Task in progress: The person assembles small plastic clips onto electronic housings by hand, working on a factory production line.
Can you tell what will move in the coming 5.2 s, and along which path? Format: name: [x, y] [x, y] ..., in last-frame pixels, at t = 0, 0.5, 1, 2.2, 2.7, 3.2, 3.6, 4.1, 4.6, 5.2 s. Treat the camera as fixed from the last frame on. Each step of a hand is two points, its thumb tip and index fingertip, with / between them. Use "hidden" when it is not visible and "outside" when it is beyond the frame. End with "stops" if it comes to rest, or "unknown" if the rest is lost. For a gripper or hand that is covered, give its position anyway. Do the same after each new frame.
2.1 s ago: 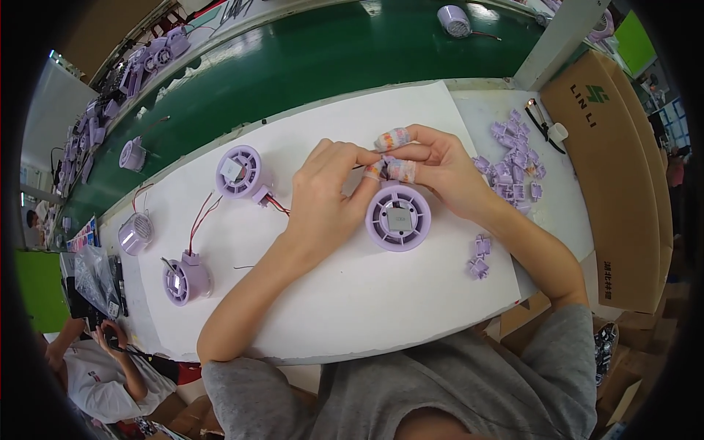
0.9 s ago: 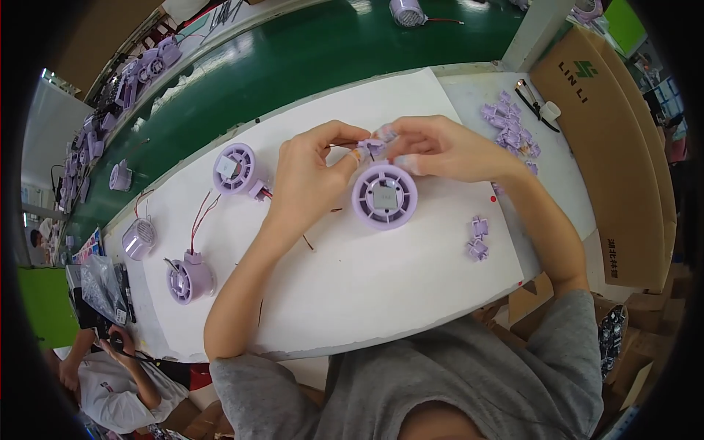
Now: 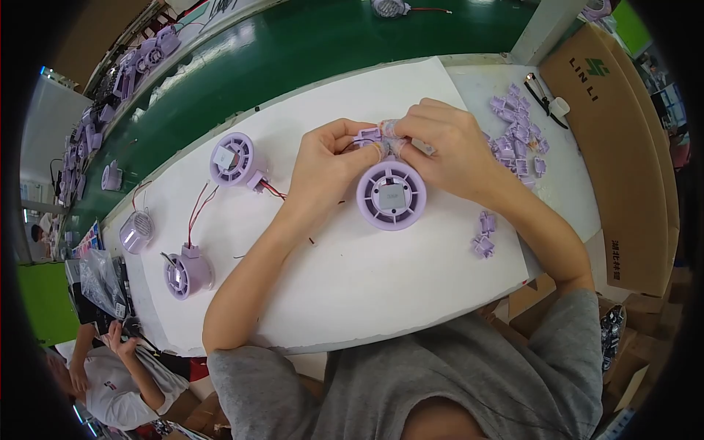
purple round fan housing with wires: [392, 195] [390, 187] [393, 188] [406, 190] [405, 189] [400, 188] stops
small purple plastic clip: [368, 137] [376, 136] [380, 133] [384, 137] [382, 132] [381, 131] [382, 132] [384, 134] [383, 137] [387, 138]
left hand: [375, 148]/[380, 134] [357, 140]/[366, 126] [365, 141]/[375, 135] [382, 147]/[384, 131] [380, 146]/[385, 129] [377, 141]/[384, 131] [375, 142]/[386, 134] [379, 142]/[386, 130] [376, 138]/[385, 133] [387, 150]/[388, 133]
right hand: [401, 143]/[396, 132] [414, 136]/[398, 125] [407, 134]/[397, 123] [405, 137]/[403, 125] [415, 130]/[403, 123] [409, 138]/[405, 121] [409, 138]/[409, 122] [410, 138]/[407, 128] [419, 125]/[403, 117] [415, 131]/[399, 120]

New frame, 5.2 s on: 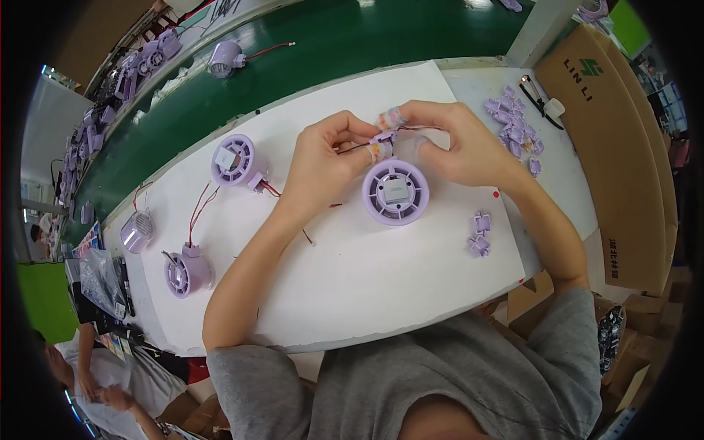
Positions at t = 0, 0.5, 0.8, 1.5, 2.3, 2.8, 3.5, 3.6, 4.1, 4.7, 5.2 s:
purple round fan housing with wires: [395, 192] [397, 191] [398, 190] [391, 166] [387, 167] [388, 165] [389, 166] [388, 164] [389, 162] [368, 157] [328, 103]
small purple plastic clip: [383, 140] [392, 136] [391, 133] [403, 134] [401, 142] [411, 140] [414, 139] [413, 138] [417, 138] [371, 131] [341, 70]
left hand: [383, 152]/[383, 134] [379, 162]/[357, 130] [402, 224]/[387, 160] [377, 180]/[393, 151] [389, 183]/[400, 159] [402, 183]/[419, 159] [410, 182]/[418, 165] [411, 182]/[419, 164] [409, 182]/[420, 162] [379, 184]/[389, 122] [348, 130]/[337, 63]
right hand: [410, 132]/[394, 121] [400, 134]/[393, 131] [404, 137]/[391, 127] [424, 144]/[403, 117] [428, 143]/[401, 124] [430, 144]/[417, 127] [436, 135]/[413, 116] [441, 133]/[413, 117] [436, 139]/[416, 122] [418, 143]/[381, 97] [452, 72]/[435, 36]

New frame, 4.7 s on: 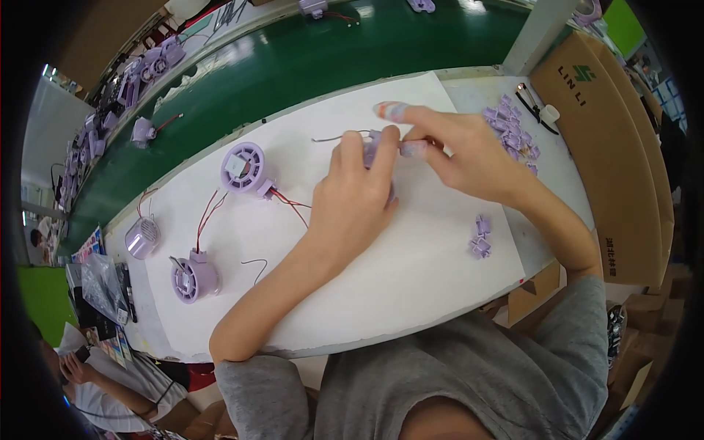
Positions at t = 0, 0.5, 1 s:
purple round fan housing with wires: [374, 165] [336, 112] [177, 136]
small purple plastic clip: [377, 140] [349, 80] hidden
left hand: [385, 191]/[395, 131] [355, 139]/[345, 74] [187, 113]/[179, 115]
right hand: [422, 151]/[388, 108] [454, 83]/[439, 49] [416, 142]/[394, 123]

